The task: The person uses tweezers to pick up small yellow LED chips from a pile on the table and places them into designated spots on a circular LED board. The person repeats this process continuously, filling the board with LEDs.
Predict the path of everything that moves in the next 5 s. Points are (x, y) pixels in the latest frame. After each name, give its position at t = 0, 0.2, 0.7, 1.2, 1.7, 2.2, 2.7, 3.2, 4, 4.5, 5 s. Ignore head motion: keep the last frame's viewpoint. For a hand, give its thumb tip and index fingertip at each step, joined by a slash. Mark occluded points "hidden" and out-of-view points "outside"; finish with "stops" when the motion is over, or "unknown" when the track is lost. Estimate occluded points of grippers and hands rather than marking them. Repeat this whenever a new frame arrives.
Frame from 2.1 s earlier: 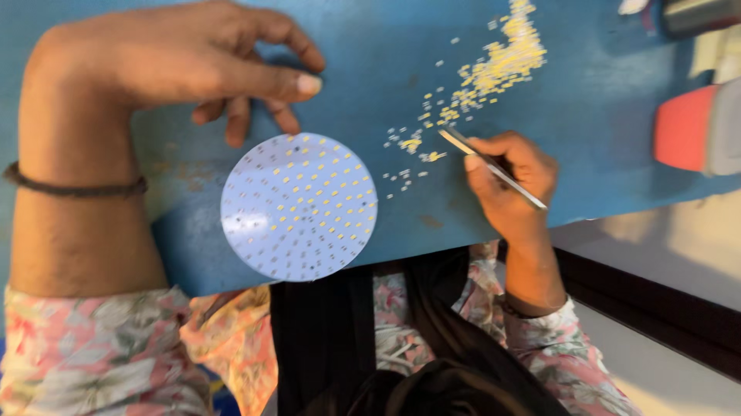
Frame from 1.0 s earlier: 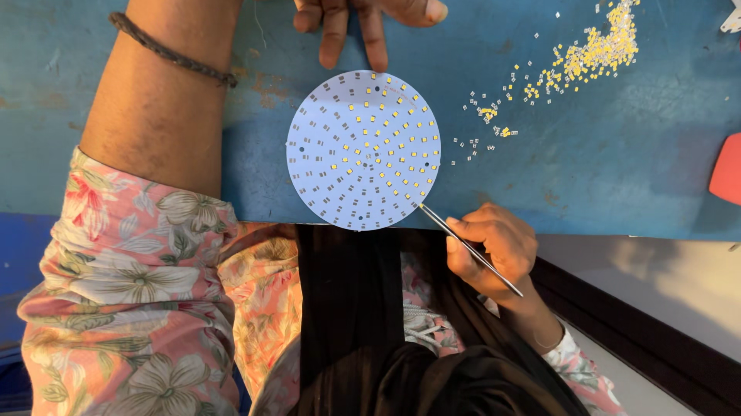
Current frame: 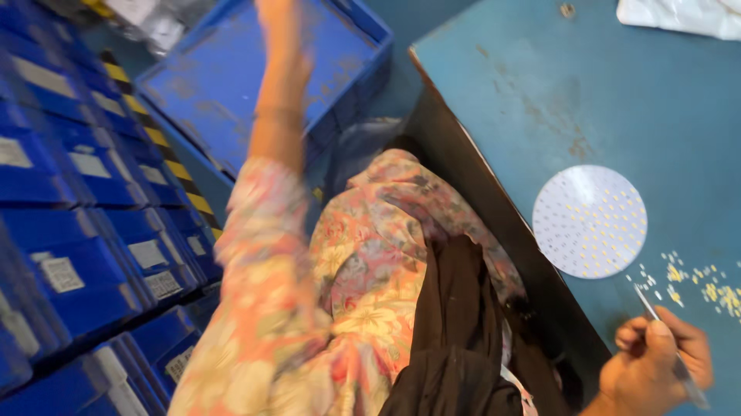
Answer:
metal tweezers: (669, 344) (685, 327) (656, 319) (581, 371) (661, 358) outside (592, 415) outside outside outside outside
round white LED board: (589, 222) (589, 222) (589, 222) (589, 222) (589, 222) (589, 222) (589, 222) (589, 222) (589, 222) (603, 285) (635, 278)
right hand: (654, 331)/(654, 323) (666, 328)/(676, 319) (656, 308)/(652, 300) (574, 349)/(560, 335) (658, 342)/(655, 335) outside/(623, 413) (556, 397)/(559, 372) (616, 397)/(607, 376) outside outside outside

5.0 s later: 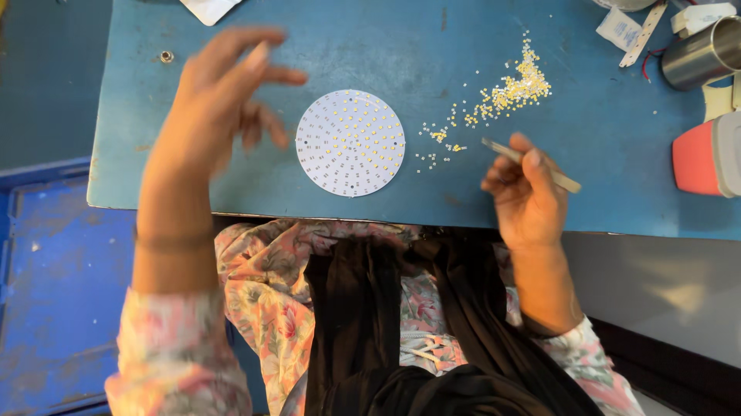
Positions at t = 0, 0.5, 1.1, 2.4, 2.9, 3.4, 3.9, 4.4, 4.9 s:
metal tweezers: (531, 165) (513, 212) (509, 215) (522, 170) (497, 154) (469, 175) (421, 205) (420, 210) (570, 151)
left hand: (270, 56)/(280, 39) (373, 23)/(381, 48) (385, 48)/(387, 68) (396, 63)/(392, 74) (377, 87)/(381, 93) (343, 65)/(353, 70) (352, 43)/(352, 71) (356, 63)/(366, 99) (356, 56)/(362, 59)
right hand: (532, 158)/(511, 144) (500, 211)/(497, 199) (489, 211)/(487, 203) (505, 167)/(512, 159) (483, 158)/(487, 154) (458, 172)/(458, 175) (404, 193)/(413, 189) (401, 200)/(413, 194) (544, 137)/(546, 144)

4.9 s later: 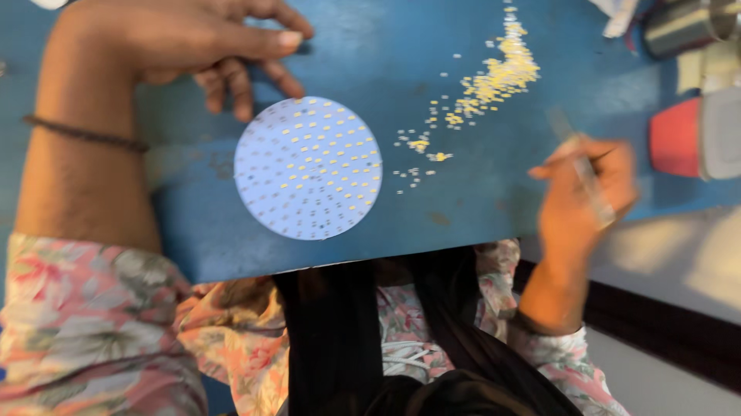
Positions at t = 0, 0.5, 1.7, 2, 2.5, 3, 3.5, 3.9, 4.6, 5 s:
metal tweezers: (581, 170) (497, 191) (492, 197) (495, 196) (412, 258) (410, 259) (488, 211) (481, 207) (425, 240) (378, 233)
round white LED board: (308, 168) (308, 168) (308, 168) (308, 168) (308, 168) (308, 168) (308, 168) (308, 168) (312, 172) (311, 192)
left hand: (293, 42)/(300, 33) (296, 41)/(307, 36) (295, 48)/(303, 39) (298, 48)/(307, 40) (240, 77)/(314, 62) unknown
right hand: (549, 150)/(550, 156) (478, 179)/(486, 171) (472, 187)/(483, 176) (475, 187)/(485, 177) (390, 245)/(402, 238) (391, 247)/(403, 238) (471, 197)/(481, 190) (461, 194)/(474, 185) (404, 227)/(412, 217) (353, 222)/(363, 212)

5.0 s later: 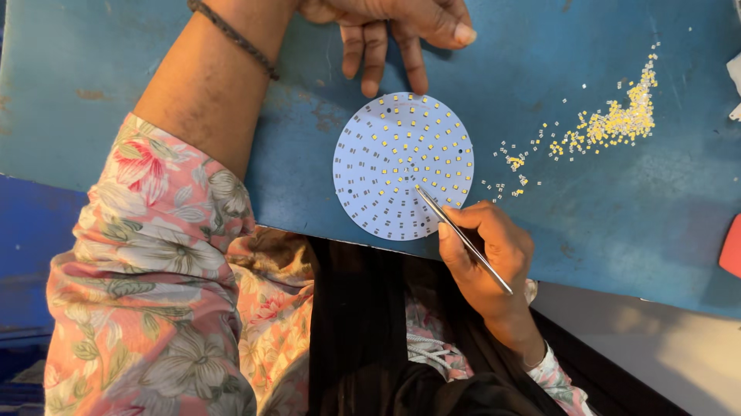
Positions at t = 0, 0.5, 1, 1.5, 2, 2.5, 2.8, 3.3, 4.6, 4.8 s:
metal tweezers: (464, 239) (461, 236) (570, 216) (577, 195) (549, 210) (435, 220) (435, 221) (472, 239) (426, 237) (427, 238)
round white LED board: (403, 166) (403, 166) (403, 166) (403, 166) (399, 189) (387, 191) (393, 191) stops
left hand: (460, 41)/(444, 34) (465, 53)/(449, 46) (468, 65)/(462, 51) (472, 73)/(466, 65) (468, 93)/(466, 80) (470, 98)/(459, 94) (469, 102)/(458, 96) (460, 102)/(454, 93) (431, 103)/(407, 86) (433, 104)/(404, 85)
right hand: (443, 220)/(454, 213) (435, 223)/(449, 210) (549, 196)/(552, 193) (561, 177)/(571, 171) (522, 189)/(531, 184) (402, 216)/(418, 200) (402, 217)/(421, 201) (443, 217)/(453, 210) (401, 221)/(418, 215) (403, 221)/(418, 215)

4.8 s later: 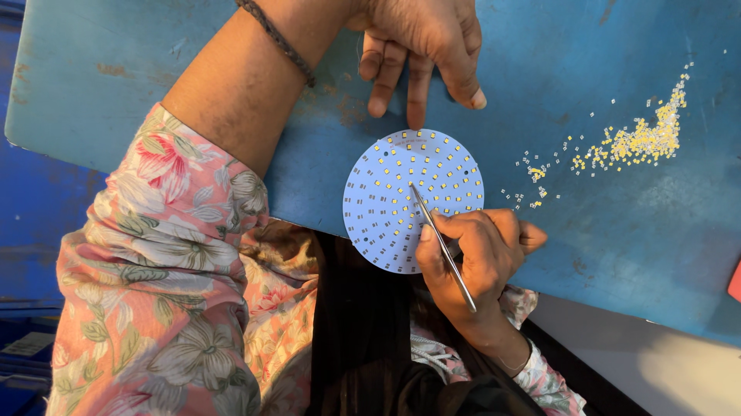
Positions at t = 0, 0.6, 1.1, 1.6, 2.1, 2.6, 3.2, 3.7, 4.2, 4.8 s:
metal tweezers: (443, 247) (443, 247) (442, 241) (446, 241) (452, 250) (460, 242) (504, 212) (494, 200) (501, 197) (573, 263)
left hand: (469, 110)/(437, 85) (466, 110)/(436, 88) (472, 104)/(441, 86) (474, 106)/(443, 87) (476, 104)/(440, 85) (277, 74)/(279, 112) (261, 215)/(252, 207) (257, 211)/(249, 191) (272, 217)/(263, 183) (148, 165)/(214, 103)
right hand: (420, 227)/(437, 222) (419, 230)/(438, 223) (421, 221)/(439, 219) (421, 224)/(442, 219) (426, 229)/(447, 220) (442, 227)/(461, 218) (488, 204)/(495, 196) (481, 197)/(483, 184) (491, 195)/(488, 180) (579, 256)/(563, 258)

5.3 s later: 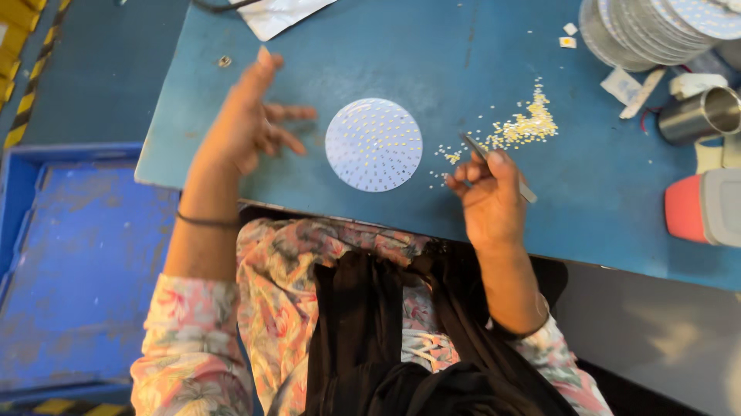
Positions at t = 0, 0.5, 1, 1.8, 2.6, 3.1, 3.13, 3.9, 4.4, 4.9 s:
metal tweezers: (498, 168) (504, 228) (536, 175) (582, 168) (476, 211) (412, 199) (412, 200) (382, 199) (378, 204) (501, 193)
round white LED board: (374, 144) (387, 156) (387, 183) (387, 183) (376, 155) (360, 186) stops
left hand: (263, 57)/(281, 62) (369, 29)/(385, 60) (386, 62)/(395, 81) (390, 67)/(398, 86) (377, 55)/(382, 78) (392, 80)/(403, 113) (394, 82)/(407, 115) (387, 86)/(402, 132) (390, 90)/(402, 133) (391, 96)/(403, 132)
right hand: (496, 159)/(481, 166) (489, 220)/(490, 213) (520, 171)/(529, 163) (581, 162)/(572, 172) (456, 203)/(462, 201) (391, 198)/(400, 188) (390, 198)/(399, 188) (360, 204)/(370, 192) (357, 206)/(368, 193) (482, 183)/(487, 183)

